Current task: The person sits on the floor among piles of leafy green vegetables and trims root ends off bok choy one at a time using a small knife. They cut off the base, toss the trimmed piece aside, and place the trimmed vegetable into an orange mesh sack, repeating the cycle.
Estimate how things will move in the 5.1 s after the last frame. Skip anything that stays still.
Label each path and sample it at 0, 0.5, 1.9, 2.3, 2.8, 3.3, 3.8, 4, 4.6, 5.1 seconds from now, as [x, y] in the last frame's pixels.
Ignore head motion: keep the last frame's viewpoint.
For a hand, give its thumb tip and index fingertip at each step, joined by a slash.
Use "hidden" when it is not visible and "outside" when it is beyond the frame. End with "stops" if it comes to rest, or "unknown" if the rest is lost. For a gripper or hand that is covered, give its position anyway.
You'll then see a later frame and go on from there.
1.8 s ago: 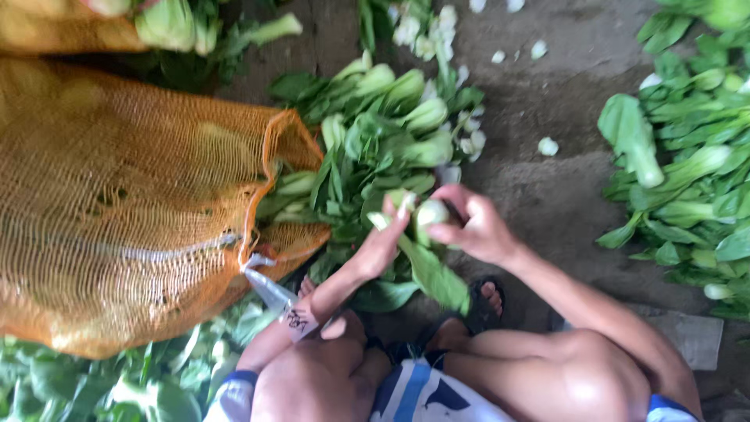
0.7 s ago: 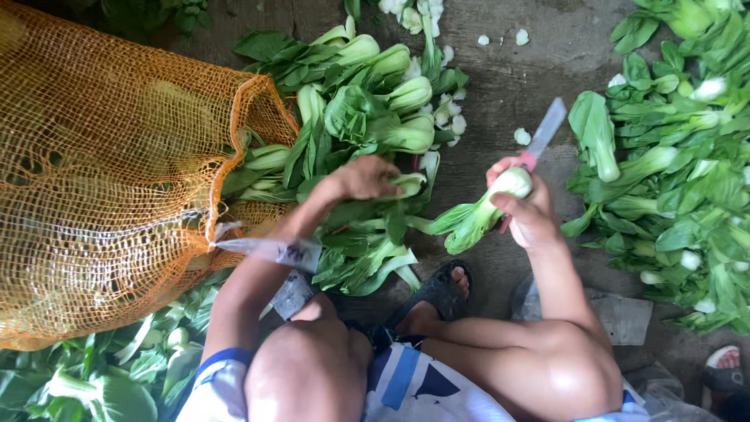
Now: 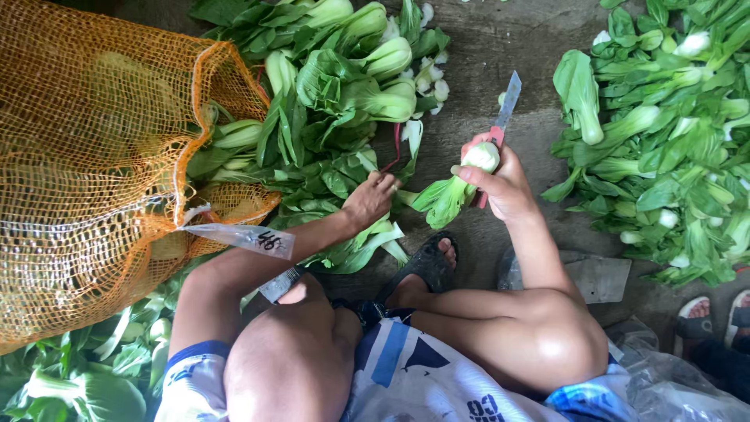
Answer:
small knife with red handle: [498, 129] [411, 179] [391, 161] [390, 175] [460, 164] [535, 153] [396, 191] [387, 196] [402, 183] [397, 170]
small bok choy: [464, 178] [431, 196] [390, 216] [386, 226] [669, 211] hidden hidden hidden hidden hidden
leafy bok choy: [393, 191] [374, 186] [358, 235] [369, 234] [650, 196] hidden hidden hidden hidden hidden
leafy bok choy: hidden hidden hidden hidden hidden [340, 181] [347, 190] [349, 183] [357, 207] [360, 197]
left hand: [369, 206]/[376, 197] [394, 200]/[368, 161] [350, 201]/[354, 188] [350, 215]/[358, 205] [334, 211]/[338, 182] [340, 198]/[331, 145] [368, 222]/[368, 188] [369, 216]/[366, 184] [366, 237]/[364, 193] [364, 209]/[361, 177]
right hand: [465, 174]/[474, 147] [418, 206]/[431, 175] [374, 220]/[376, 188] [373, 229]/[378, 203] [704, 241]/[698, 212] [526, 144]/[517, 145] [400, 199]/[413, 191] [390, 202]/[409, 193] [411, 173]/[424, 177] [381, 211]/[383, 188]

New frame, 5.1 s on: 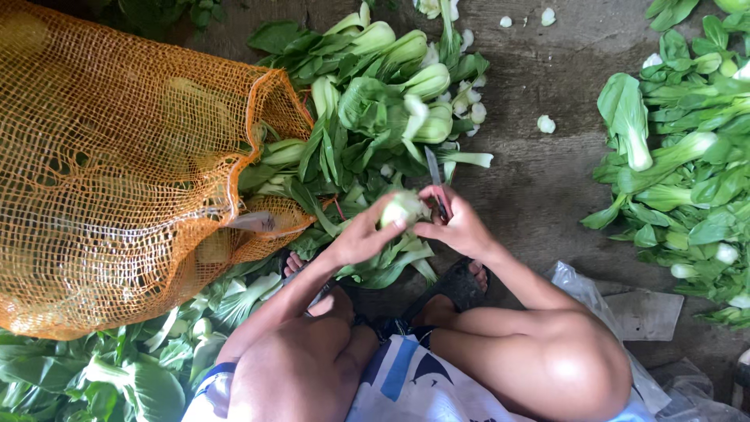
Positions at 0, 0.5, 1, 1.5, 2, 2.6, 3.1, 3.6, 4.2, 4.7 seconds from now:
small knife with red handle: [438, 191] [452, 187] [538, 194] [627, 200] [544, 146] [500, 138] [417, 190] [461, 146] [454, 164] [696, 211]
leafy bok choy: [400, 216] [397, 215] [483, 219] hidden hidden hidden hidden hidden hidden hidden
plump bok choy: [429, 124] [429, 124] [429, 124] [429, 124] [428, 109] [410, 148] [387, 179] [393, 195] [411, 204] [665, 177]
plump bok choy: hidden hidden hidden hidden [365, 127] [365, 127] [365, 127] [365, 127] [365, 127] [449, 111]
left hand: [403, 228]/[401, 196] [376, 187]/[384, 168] [383, 192]/[382, 176] [406, 218]/[414, 198] [421, 133]/[422, 116] [410, 180]/[403, 142] [415, 211]/[403, 164] [414, 226]/[406, 184] [410, 197]/[423, 174] [430, 136]/[428, 103]
right hand: [420, 231]/[423, 208] [428, 217]/[425, 196] [502, 206]/[486, 198] [610, 193]/[607, 193] [533, 151]/[514, 150] [490, 163]/[482, 162] [436, 164]/[442, 170] [479, 132]/[468, 159] [436, 200]/[437, 184] [738, 215]/[696, 195]

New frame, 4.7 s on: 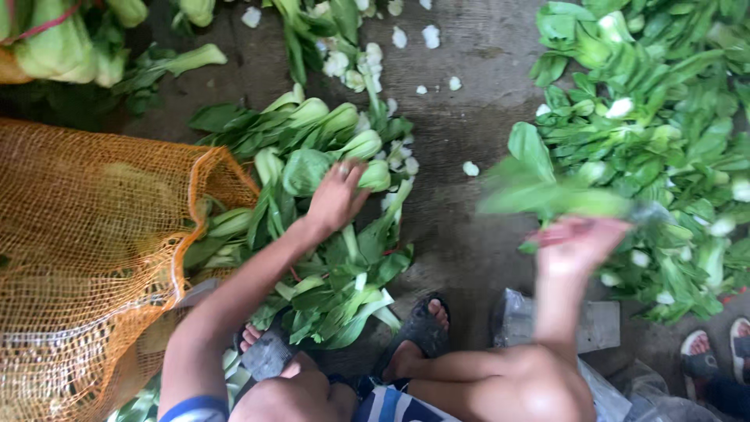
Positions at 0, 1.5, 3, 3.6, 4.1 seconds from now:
small knife with red handle: [598, 225] hidden [448, 196] [364, 263] [376, 237]
plump bok choy: [369, 176] [243, 296] hidden hidden hidden
plump bok choy: [359, 147] [359, 147] [284, 218] [327, 259] [337, 268]
left hand: [370, 188]/[364, 160] [373, 281]/[375, 241] [292, 236]/[280, 191] [348, 299]/[334, 243] [356, 310]/[355, 265]
right hand: [628, 225]/[594, 213] [402, 236]/[401, 239] [439, 208]/[426, 206] [366, 262]/[386, 249] [386, 208]/[403, 229]

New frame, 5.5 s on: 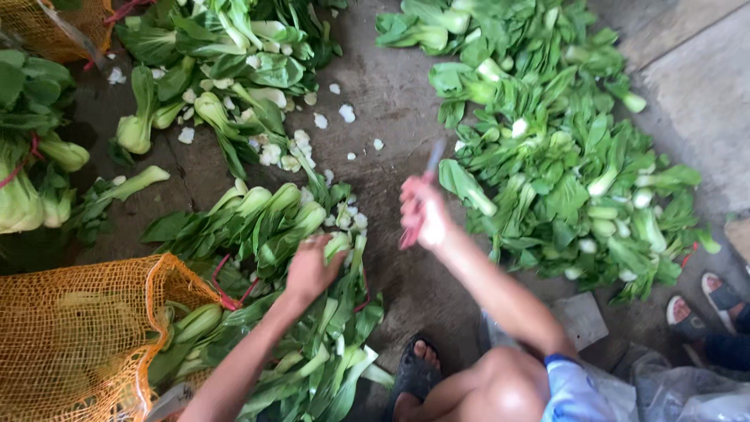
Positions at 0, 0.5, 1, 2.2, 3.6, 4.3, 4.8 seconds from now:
small knife with red handle: [427, 182] [398, 208] [328, 295] [334, 253] [419, 225] [348, 257] [331, 276]
large bok choy: [335, 246] [321, 244] [296, 288] [321, 294] hidden hidden hidden
plump bok choy: [305, 220] [305, 220] [305, 220] [305, 220] [305, 211] [301, 256] [308, 272]
left hand: [348, 250]/[331, 235] [340, 260]/[317, 224] [332, 320]/[294, 266] [304, 292]/[310, 273] [327, 232]/[306, 189] [331, 284]/[297, 227] [337, 293]/[298, 250]
right hand: [411, 182]/[412, 186] [391, 222]/[384, 229] [334, 267]/[347, 276] [344, 305]/[330, 272] [408, 223]/[401, 226] [356, 263]/[364, 255] [344, 248]/[349, 260]

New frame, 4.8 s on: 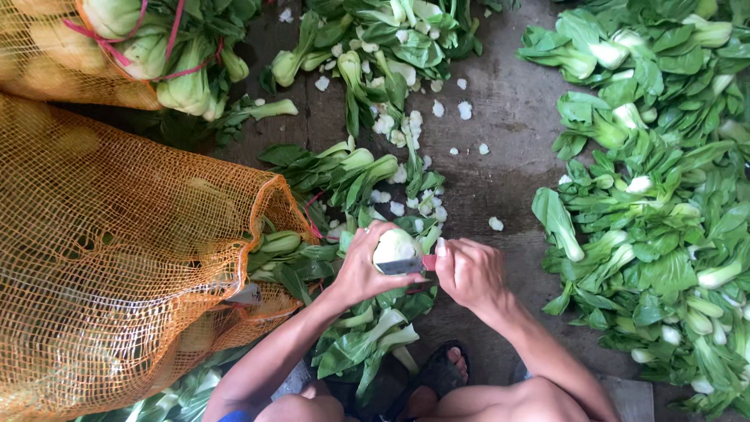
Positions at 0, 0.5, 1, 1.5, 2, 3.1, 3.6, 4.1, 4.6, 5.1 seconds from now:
small knife with red handle: [421, 264] [471, 221] [494, 242] [642, 209] [493, 243] [457, 261] [416, 276] [441, 258] [450, 258] [465, 256]
plump bok choy: [396, 251] [386, 245] [457, 249] [608, 149] hidden hidden hidden hidden hidden hidden
slender bok choy: [379, 169] [379, 169] [379, 169] [379, 169] [379, 169] [381, 198] [392, 266] [387, 279] [438, 292] [445, 289]
left hand: [417, 281]/[398, 228] [400, 265]/[387, 229] [363, 278]/[364, 284] [355, 290]/[357, 285] [367, 161]/[363, 153] [389, 213]/[381, 187] [410, 293]/[397, 254] [399, 300]/[391, 269] [379, 269]/[375, 262] [409, 233]/[387, 200]
right hand: [445, 243]/[441, 256] [454, 251]/[451, 237] [475, 249]/[459, 250] [645, 195]/[625, 193] [479, 253]/[470, 250] [446, 273]/[440, 274] [420, 270]/[435, 277] [443, 257]/[444, 272] [447, 274]/[423, 273] [454, 290]/[446, 271]

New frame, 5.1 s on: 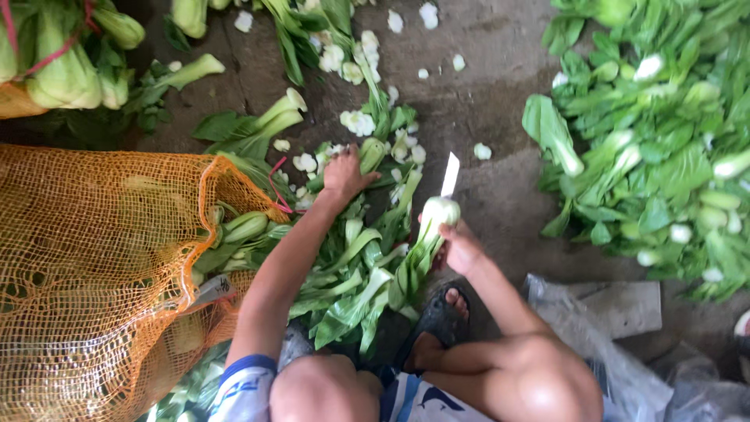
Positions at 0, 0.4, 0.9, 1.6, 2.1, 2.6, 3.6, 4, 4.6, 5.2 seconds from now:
small knife with red handle: [448, 190] [424, 213] [384, 251] [406, 203] [414, 200] [406, 211] [383, 242] [376, 257] [468, 220] [535, 193]
slender bok choy: [431, 229] [420, 240] [396, 261] [406, 243] [413, 237] [568, 203] hidden hidden hidden hidden
leafy bok choy: [369, 156] [362, 213] [358, 240] [358, 232] [383, 240] [546, 202] hidden hidden hidden hidden
leafy bok choy: hidden hidden hidden hidden hidden hidden [346, 244] [351, 255] [388, 256] hidden
orange mesh sack: [100, 275] [100, 275] [100, 275] [100, 275] [100, 275] [100, 275] [100, 275] [100, 275] [100, 275] outside
left hand: [383, 176]/[353, 143] [379, 240]/[368, 196] [376, 270]/[364, 232] [356, 231]/[351, 195] [380, 250]/[366, 216] [283, 248]/[268, 236] [355, 268]/[352, 232] [362, 274]/[358, 244] [359, 245]/[356, 241] [171, 272]/[169, 268]
right hand: [439, 230]/[431, 209] [411, 256]/[421, 224] [386, 267]/[393, 239] [404, 257]/[388, 226] [414, 246]/[387, 236] [617, 207]/[590, 184] [388, 253]/[393, 241] [387, 259]/[399, 248] [403, 246]/[395, 230] [556, 169]/[547, 175]

